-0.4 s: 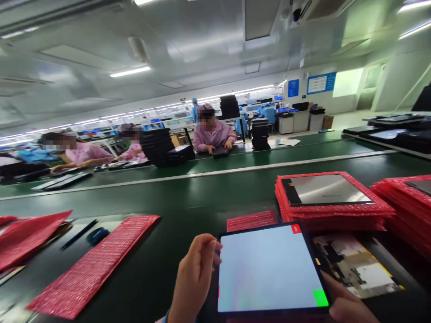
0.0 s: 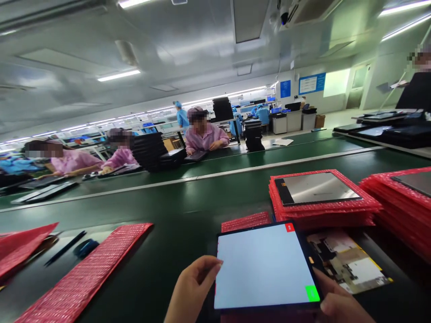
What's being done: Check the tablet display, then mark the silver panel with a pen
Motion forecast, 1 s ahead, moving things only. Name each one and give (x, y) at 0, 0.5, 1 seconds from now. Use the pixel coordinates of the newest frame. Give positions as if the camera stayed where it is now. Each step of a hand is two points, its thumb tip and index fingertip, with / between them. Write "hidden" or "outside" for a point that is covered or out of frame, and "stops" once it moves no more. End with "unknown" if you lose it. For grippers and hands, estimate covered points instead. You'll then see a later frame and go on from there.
left hand: (222, 263)/(219, 263) (216, 255)/(214, 253) (218, 253)/(216, 251)

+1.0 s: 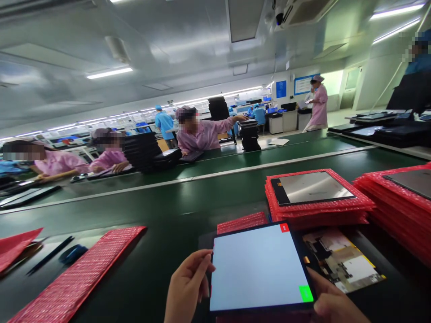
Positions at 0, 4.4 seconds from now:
left hand: (212, 256)/(211, 255) (225, 278)/(230, 265)
right hand: (319, 317)/(289, 269) outside/(261, 316)

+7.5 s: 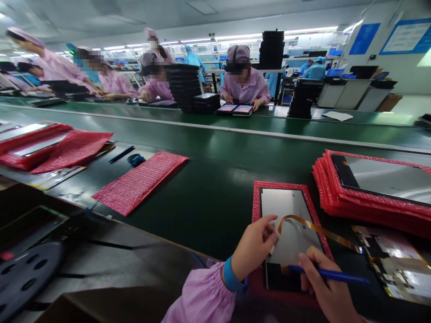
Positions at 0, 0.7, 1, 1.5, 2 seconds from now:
blue pen: (328, 274) (324, 274) (324, 274) (324, 274) (345, 278)
right hand: (300, 256)/(305, 279) (296, 257)/(300, 277) (296, 257)/(300, 277) (297, 258)/(302, 278) (313, 256)/(311, 271)

